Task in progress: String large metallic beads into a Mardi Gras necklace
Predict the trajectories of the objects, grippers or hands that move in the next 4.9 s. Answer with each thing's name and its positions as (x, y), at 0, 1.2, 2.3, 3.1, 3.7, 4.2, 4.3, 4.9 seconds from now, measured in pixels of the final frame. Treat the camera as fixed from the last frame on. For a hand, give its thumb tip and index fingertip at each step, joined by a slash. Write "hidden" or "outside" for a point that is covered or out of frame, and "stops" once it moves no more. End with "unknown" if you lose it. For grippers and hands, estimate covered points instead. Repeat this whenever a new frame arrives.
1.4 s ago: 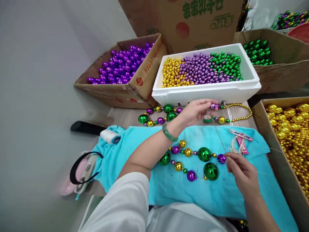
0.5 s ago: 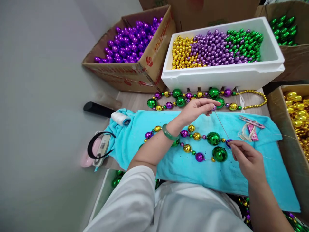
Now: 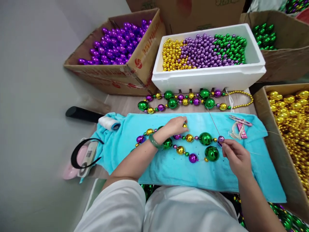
long beading needle: (215, 126) (205, 132) (224, 120) (228, 118) (219, 128) (203, 138) (202, 139) (205, 141)
small purple bead: (221, 139) (213, 142) (228, 134) (232, 132) (226, 147) (213, 159) stops
large gold bead: (185, 125) (191, 112) (226, 127) (230, 125) (222, 139) (209, 150) stops
small green bead: hidden hidden hidden hidden (213, 109) (193, 125) (192, 126) (199, 144)
left hand: (188, 129)/(188, 123) (184, 102)/(195, 110) (228, 56)/(230, 57) (226, 55)/(226, 53) (212, 109)/(216, 105) (192, 127)/(192, 122) (190, 129)/(190, 123) (199, 149)/(198, 135)
right hand: (223, 146)/(221, 144) (215, 149)/(213, 147) (229, 140)/(226, 138) (233, 137)/(230, 135) (228, 156)/(225, 152) (215, 168)/(212, 164) (215, 169)/(211, 166) (214, 167)/(211, 163)

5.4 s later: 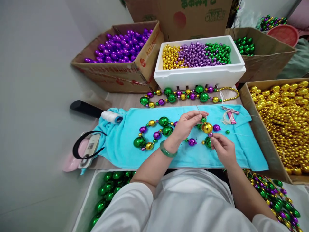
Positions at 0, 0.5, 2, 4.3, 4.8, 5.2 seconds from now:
large-bead necklace in progress: (169, 132) (170, 132) (185, 137) (180, 134) (162, 135) (158, 135)
long beading needle: (205, 124) (223, 119) hidden hidden hidden hidden
small purple bead: (211, 135) (215, 128) hidden (186, 155) (186, 155) hidden
large gold bead: (207, 128) hidden hidden (209, 150) (209, 150) hidden
small green bead: (203, 120) hidden hidden (211, 153) (211, 153) (194, 146)
left hand: (203, 116)/(207, 116) (226, 118)/(228, 122) (157, 152)/(159, 143) (156, 152)/(157, 149) (172, 143)/(172, 133) (203, 149)/(202, 151)
right hand: (211, 138)/(209, 136) (216, 133)/(215, 131) unknown

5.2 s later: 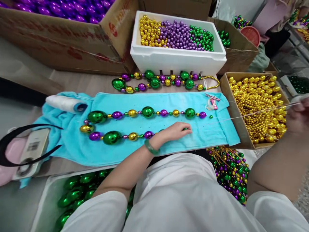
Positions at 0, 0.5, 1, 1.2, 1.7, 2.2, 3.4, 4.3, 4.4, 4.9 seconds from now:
large-bead necklace in progress: (142, 124) (142, 122) (144, 120) (143, 120) (148, 123) (147, 124) (160, 122) (155, 114) stops
left hand: (192, 133)/(190, 135) (181, 128)/(177, 131) (177, 129)/(175, 129) (180, 131)/(177, 133) (196, 134)/(196, 133) (206, 143)/(206, 140) (113, 122)/(106, 116) (103, 113)/(99, 114) stops
right hand: outside (304, 108)/(304, 105) (288, 119)/(279, 117) (217, 129)/(213, 130) (211, 118)/(210, 119) (196, 129)/(196, 130) (204, 118)/(208, 117) (202, 112)/(204, 112) stops

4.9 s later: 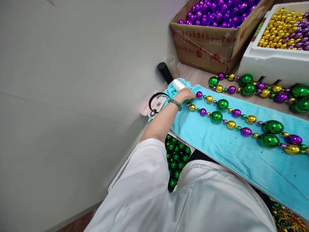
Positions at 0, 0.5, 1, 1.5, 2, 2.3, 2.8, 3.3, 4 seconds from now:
large-bead necklace in progress: (234, 118) (226, 115) (226, 110) (230, 110) (228, 110) (230, 110) (225, 109) (219, 106) (226, 107)
left hand: (195, 98)/(190, 97) (191, 99)/(189, 93) (289, 147)/(288, 142) (267, 142)/(263, 143) (252, 134)/(246, 135) (252, 134)/(246, 135) (251, 134)/(246, 135) (250, 133)/(246, 134) (270, 151)/(267, 152)
right hand: (303, 144)/(304, 152) (292, 140)/(300, 148) (296, 143)/(302, 145) outside outside outside outside outside outside

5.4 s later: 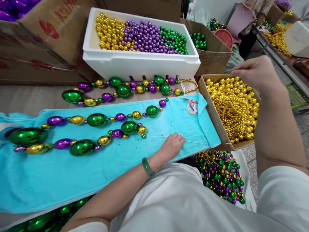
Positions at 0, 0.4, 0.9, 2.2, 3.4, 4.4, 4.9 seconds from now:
long beading needle: (195, 142) (195, 142) (186, 143) (178, 140) (180, 142) stops
strand of small gold beads: (216, 85) (215, 91) (202, 114) (202, 113) (207, 119) (194, 115) (225, 98)
left hand: (181, 143)/(182, 143) (182, 135)/(183, 132) (176, 138)/(177, 136) (147, 142)/(150, 144) (183, 132)/(190, 128) (169, 120)/(167, 122) (214, 91)/(209, 95)
right hand: (230, 74)/(230, 73) (239, 39)/(232, 42) (183, 128)/(181, 131) (199, 137)/(198, 139) (188, 135)/(189, 136) (206, 117)/(200, 111) (229, 94)/(229, 99)

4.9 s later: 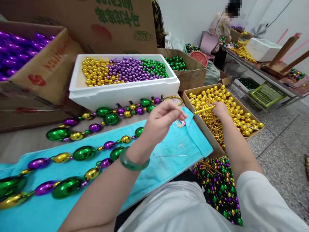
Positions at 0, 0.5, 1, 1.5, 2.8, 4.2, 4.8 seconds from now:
strand of small gold beads: (205, 110) (227, 94) (185, 136) (183, 140) (180, 138) (190, 137) (190, 137)
pink thread snips: (177, 118) (177, 118) (177, 118) (177, 118) (177, 117) (177, 149) (176, 149)
left hand: (181, 112)/(180, 115) (165, 109)/(165, 113) (162, 136)/(163, 137) (161, 141)/(162, 144) (160, 135)/(160, 135) (173, 146)/(174, 148) (171, 148)/(174, 150)
right hand: (209, 104)/(212, 108) (298, 9)/(274, 45) (190, 133)/(188, 127) (192, 125)/(192, 126) (180, 117)/(180, 115) (179, 149)/(176, 150) (178, 148)/(176, 152)

